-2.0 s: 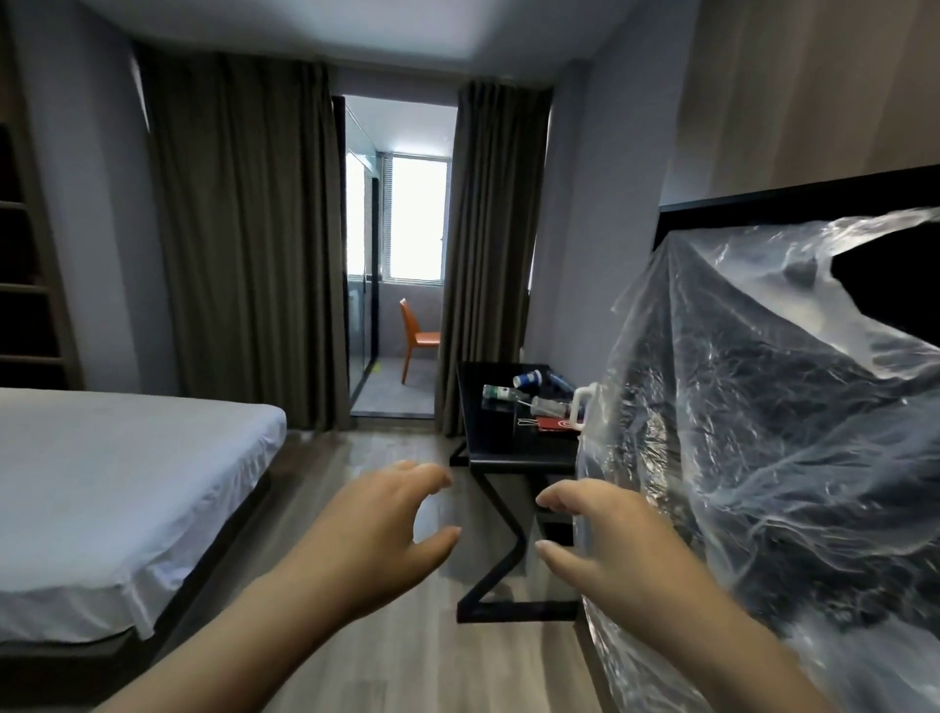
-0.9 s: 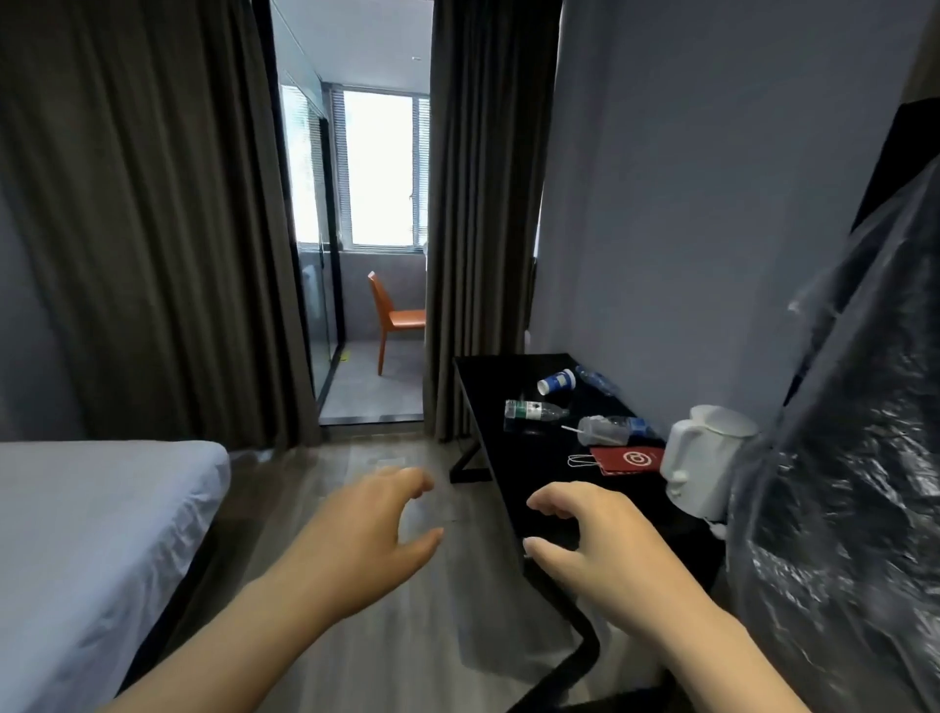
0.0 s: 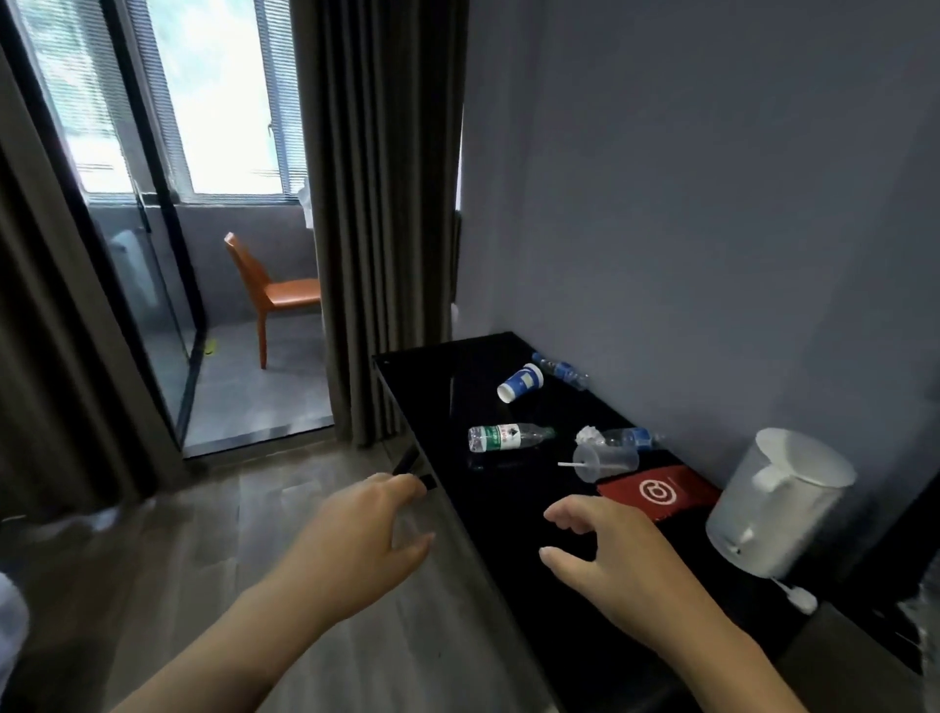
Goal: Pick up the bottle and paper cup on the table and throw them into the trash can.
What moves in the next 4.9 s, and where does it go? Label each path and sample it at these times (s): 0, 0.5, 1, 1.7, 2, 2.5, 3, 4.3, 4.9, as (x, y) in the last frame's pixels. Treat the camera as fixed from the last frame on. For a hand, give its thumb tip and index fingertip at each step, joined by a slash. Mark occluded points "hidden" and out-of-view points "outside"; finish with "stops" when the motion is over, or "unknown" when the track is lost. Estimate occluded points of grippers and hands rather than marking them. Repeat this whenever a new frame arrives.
crumpled white tissue: (589, 437) (589, 437) (589, 437) (589, 437) (589, 437) (589, 437) (589, 437) (563, 410) (521, 369)
left hand: (444, 522)/(438, 475) (448, 404)/(449, 385) (449, 360)/(453, 349) (463, 347)/(474, 340) (486, 350)/(497, 345) (518, 366)/(528, 365) (554, 394)/(567, 396) (554, 405)/(560, 403) (516, 369)/(522, 364)
right hand: (536, 549)/(535, 507) (509, 420)/(513, 403) (501, 381)/(505, 374) (503, 383)/(510, 375) (524, 395)/(536, 396) (537, 404)/(552, 410) (533, 414)/(546, 426) (519, 421)/(539, 440) (512, 405)/(526, 416)

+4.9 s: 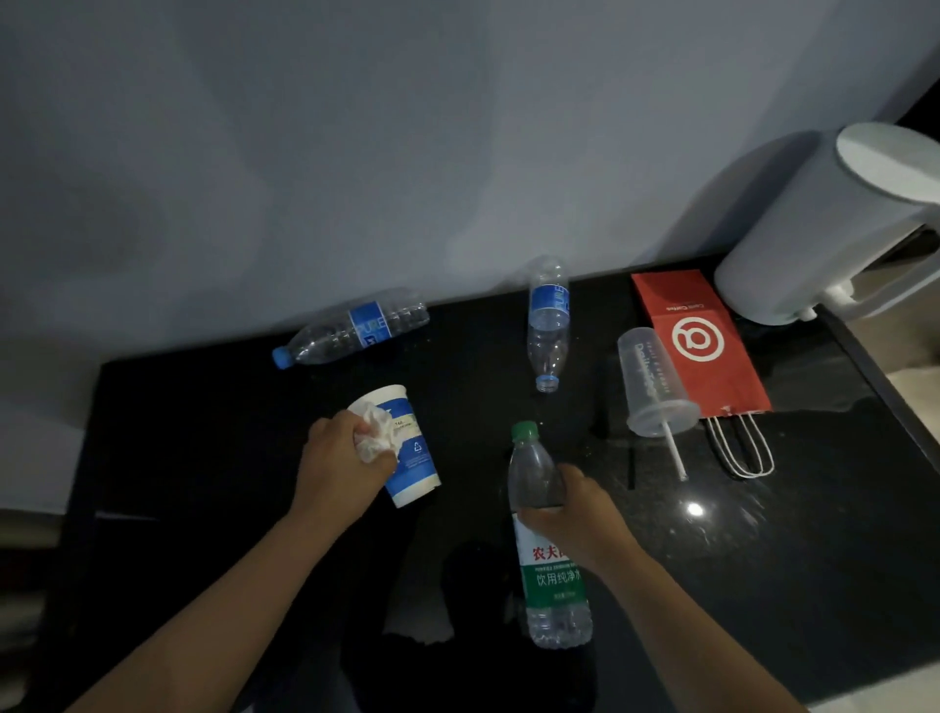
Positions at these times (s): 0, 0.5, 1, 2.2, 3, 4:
green-label water bottle: (546, 541) (564, 545) (572, 564) hidden hidden hidden
left hand: (394, 453)/(368, 426) (422, 446)/(354, 436) (425, 455)/(378, 432) unknown
right hand: (520, 512)/(542, 487) (540, 512)/(557, 484) (549, 532)/(575, 494) unknown

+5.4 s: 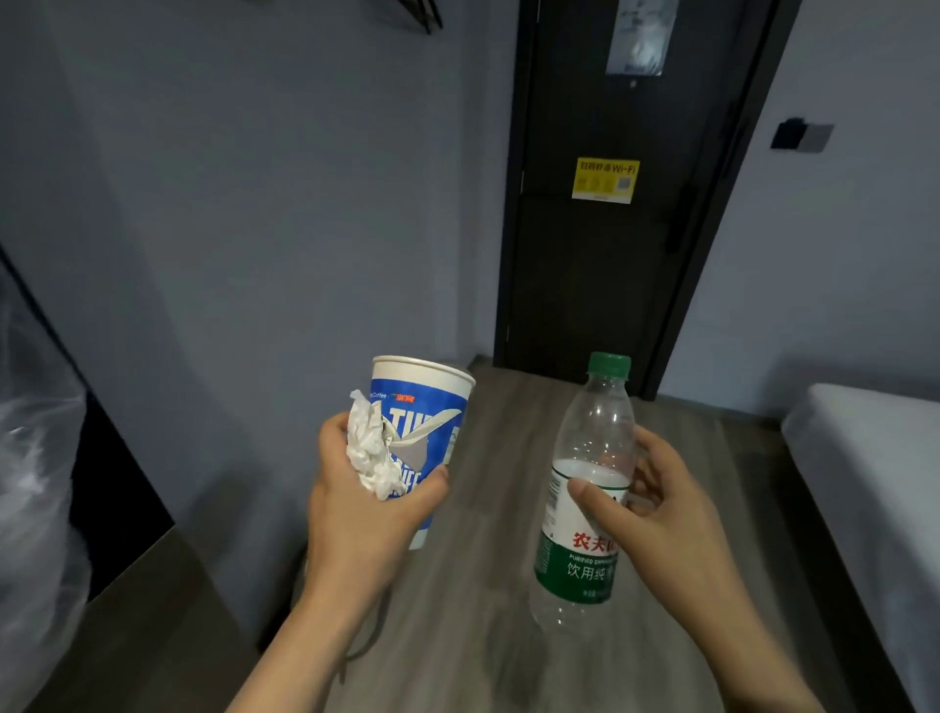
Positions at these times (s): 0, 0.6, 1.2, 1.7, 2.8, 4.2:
green-label water bottle: (586, 497) (517, 308) (519, 253) (480, 238) (474, 269) (452, 362)
blue and white paper cup: (416, 438) (427, 321) (452, 284) (421, 275) (429, 316) (411, 442)
crumpled white tissue: (373, 445) (408, 295) (449, 256) (415, 248) (435, 280) hidden
left hand: (442, 475)/(387, 431) (448, 314)/(408, 284) (473, 266)/(448, 250) (435, 255)/(416, 248) (451, 286)/(432, 283) (424, 417)/(406, 422)
right hand: (577, 493)/(617, 423) (518, 321)/(539, 292) (517, 266)/(523, 249) (481, 249)/(487, 237) (473, 283)/(470, 276) (455, 375)/(454, 368)

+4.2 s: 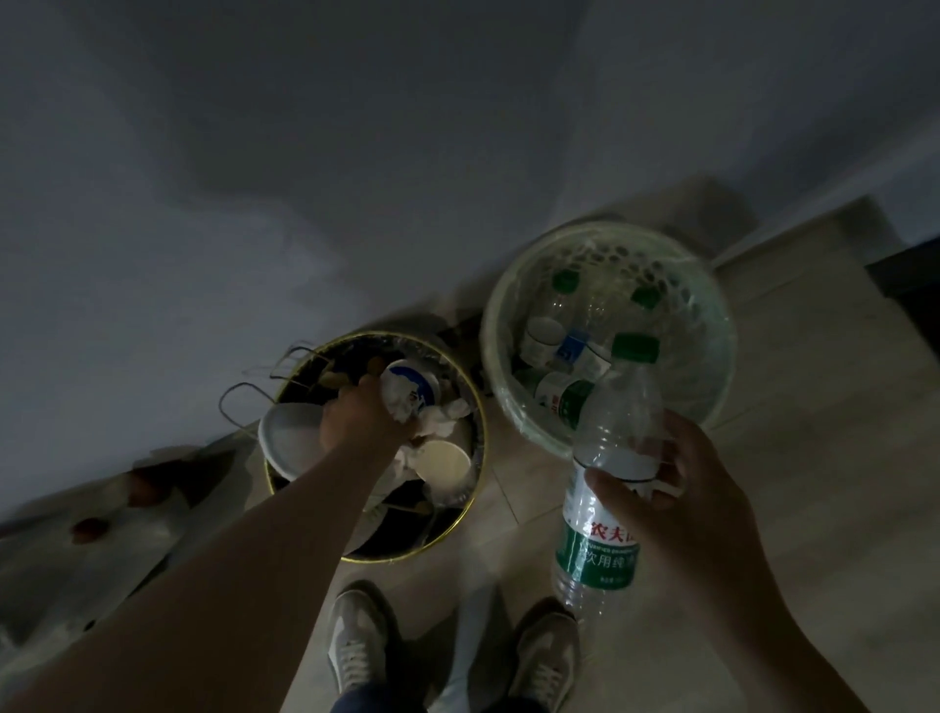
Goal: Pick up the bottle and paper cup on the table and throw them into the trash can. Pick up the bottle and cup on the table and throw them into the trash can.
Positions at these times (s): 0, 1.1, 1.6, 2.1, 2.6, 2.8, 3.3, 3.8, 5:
green-label water bottle: (611, 478) (620, 297) (612, 298) (612, 298) hidden hidden hidden hidden hidden
blue and white paper cup: (410, 390) (407, 410) (407, 410) (407, 410) hidden hidden hidden hidden hidden
left hand: (423, 420)/(372, 388) (423, 417)/(385, 358) (412, 425)/(382, 354) unknown
right hand: (589, 482)/(636, 413) (593, 293)/(682, 246) (614, 371)/(632, 333) unknown

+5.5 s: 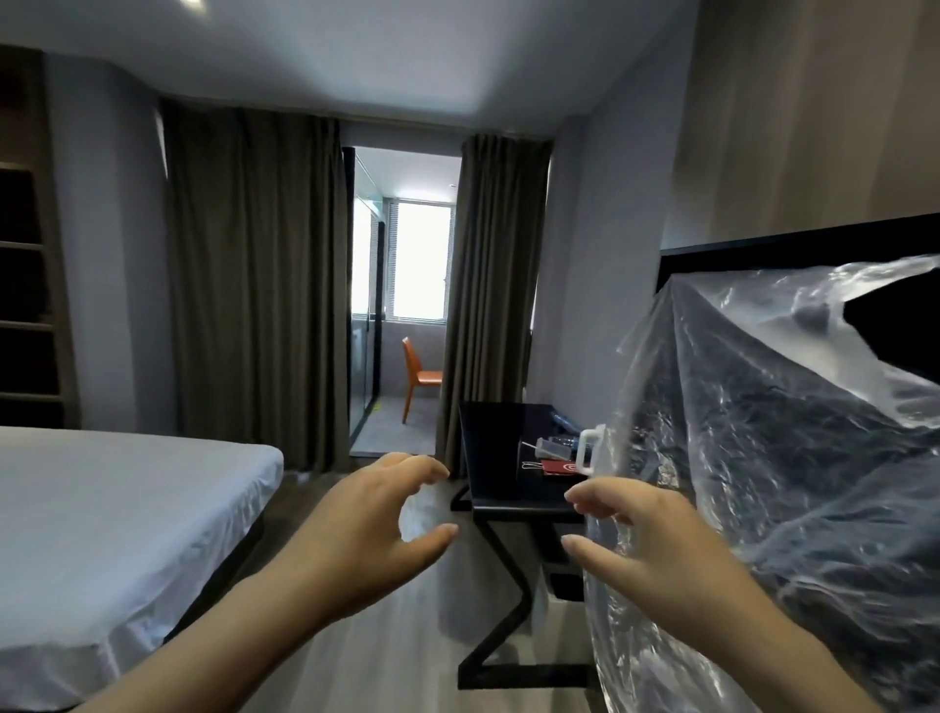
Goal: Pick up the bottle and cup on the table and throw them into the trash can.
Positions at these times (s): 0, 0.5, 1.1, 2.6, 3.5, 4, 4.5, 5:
left hand: (464, 528)/(460, 467) (408, 438)/(412, 412) (448, 394)/(452, 381) (509, 385)/(516, 382) (537, 408)/(543, 408) (556, 428)/(561, 427) (563, 441)/(568, 439) (553, 430)/(556, 429)
right hand: (558, 541)/(554, 498) (465, 451)/(470, 433) (487, 413)/(492, 403) (531, 405)/(541, 405) (545, 427)/(556, 432) (552, 441)/(572, 444) stops

